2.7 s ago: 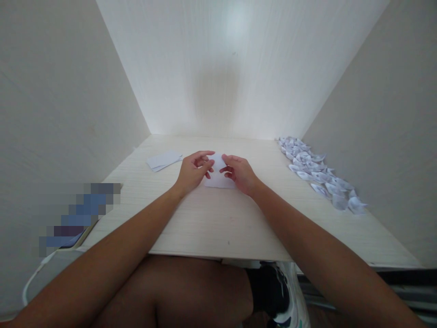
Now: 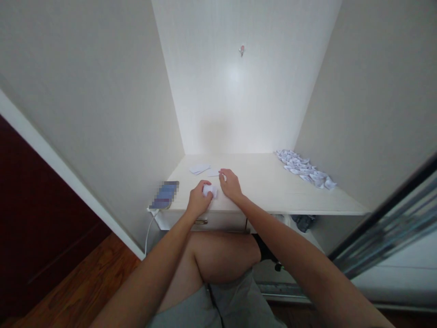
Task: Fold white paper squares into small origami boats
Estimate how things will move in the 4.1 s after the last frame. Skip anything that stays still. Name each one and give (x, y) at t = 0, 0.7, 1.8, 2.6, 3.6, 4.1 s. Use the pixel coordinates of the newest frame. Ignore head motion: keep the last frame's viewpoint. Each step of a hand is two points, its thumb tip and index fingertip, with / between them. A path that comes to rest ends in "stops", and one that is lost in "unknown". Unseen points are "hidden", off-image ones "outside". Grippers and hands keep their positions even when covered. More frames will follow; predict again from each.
white paper piece for origami: (210, 190) (247, 192) stops
left hand: (210, 193)/(211, 185) (242, 192)/(245, 188) (238, 185)/(238, 185) (238, 191)/(243, 189) stops
right hand: (215, 179)/(216, 173) (255, 194)/(249, 197) (248, 196)/(245, 192) (247, 193)/(245, 192) stops

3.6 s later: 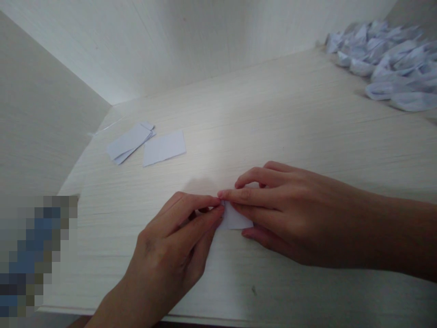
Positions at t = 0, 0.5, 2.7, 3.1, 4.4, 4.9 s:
white paper piece for origami: (236, 214) (236, 214) (235, 213) (234, 215) (238, 212) (246, 213)
left hand: (211, 217)/(228, 212) (211, 217)/(229, 213) (210, 217)/(227, 215) (210, 226)/(226, 223) (236, 260)/(231, 220) (238, 210)/(225, 200)

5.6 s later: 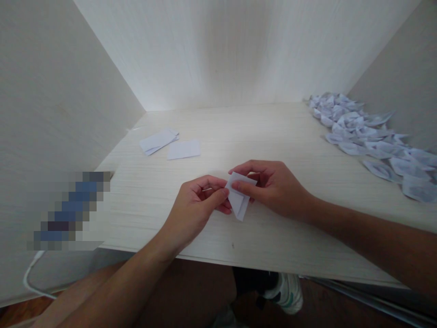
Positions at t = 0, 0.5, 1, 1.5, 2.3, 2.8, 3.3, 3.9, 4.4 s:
white paper piece for origami: (239, 192) (241, 195) (245, 195) (240, 205) (231, 207) (230, 208) (231, 208) stops
left hand: (233, 189)/(230, 187) (234, 207)/(238, 201) (246, 235)/(246, 209) (239, 236)/(240, 210) (224, 218)/(233, 210) (224, 217)/(233, 208) (224, 218)/(233, 209) (224, 218)/(236, 208) (226, 220)/(237, 205)
right hand: (231, 185)/(228, 179) (237, 188)/(232, 186) (235, 189)/(235, 187) (242, 195)/(240, 199) (239, 203)/(235, 207) (236, 206)/(233, 210) (239, 203)/(238, 213) (241, 205)/(237, 213) (241, 205)/(243, 214)

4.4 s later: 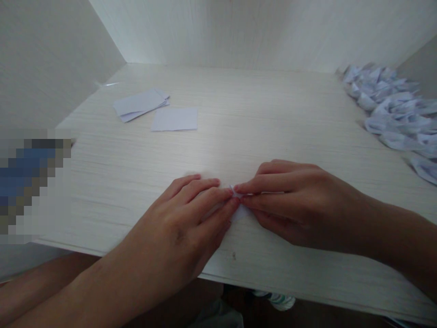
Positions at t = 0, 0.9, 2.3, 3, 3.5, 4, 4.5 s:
white paper piece for origami: (238, 204) (246, 206) (250, 204) (250, 170) (219, 144) (206, 140) (205, 140)
left hand: (226, 219)/(242, 202) (239, 249)/(246, 215) (241, 194)/(233, 191) (252, 146)/(248, 143) (220, 153)/(207, 133) (213, 152)/(207, 117) (216, 152)/(202, 125)
right hand: (250, 203)/(250, 213) (257, 213)/(246, 207) (273, 233)/(266, 199) (291, 211)/(293, 190) (209, 152)/(217, 137) (209, 150)/(198, 126) (210, 148)/(204, 123)

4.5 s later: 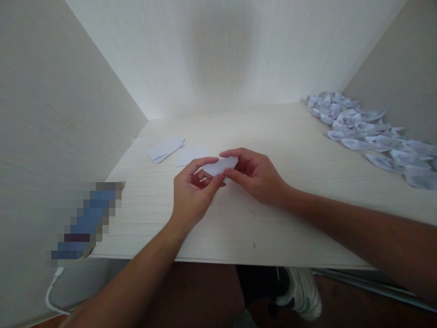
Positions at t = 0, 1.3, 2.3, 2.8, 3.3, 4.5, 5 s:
white paper piece for origami: (221, 168) (221, 174) (219, 180) (218, 179) (218, 173) (216, 177) (214, 172)
left hand: (229, 174)/(217, 159) (225, 175)/(221, 171) (227, 181)/(210, 168) (218, 178)/(198, 173) (211, 173)/(202, 170) (205, 176)/(207, 179) (207, 175)/(204, 176)
right hand: (224, 172)/(218, 157) (224, 175)/(221, 172) (223, 178)/(224, 165) (226, 174)/(237, 164) (226, 166)/(228, 168) (224, 177)/(229, 181) (224, 170)/(225, 173)

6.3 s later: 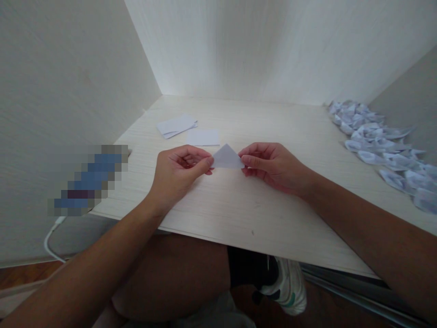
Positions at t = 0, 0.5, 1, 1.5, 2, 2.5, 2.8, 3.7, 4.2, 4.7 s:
white paper piece for origami: (227, 158) (226, 172) (226, 181) (222, 160) (223, 157) (223, 158) (222, 159) (227, 167) (223, 167) (224, 164)
left hand: (215, 159)/(211, 159) (216, 176)/(213, 177) (212, 191)/(220, 186) (210, 165)/(210, 168) (214, 164)/(215, 164) (215, 165)/(208, 160) (223, 166)/(214, 156) (233, 174)/(227, 162) (222, 174)/(216, 158) (217, 171)/(211, 160)
right hand: (239, 159)/(240, 159) (237, 172)/(240, 172) (236, 178)/(242, 177) (238, 169)/(237, 160) (233, 159)/(237, 163) (234, 160)/(241, 163) (231, 163)/(241, 158) (227, 176)/(231, 166) (229, 170)/(230, 164) (232, 168)/(237, 157)

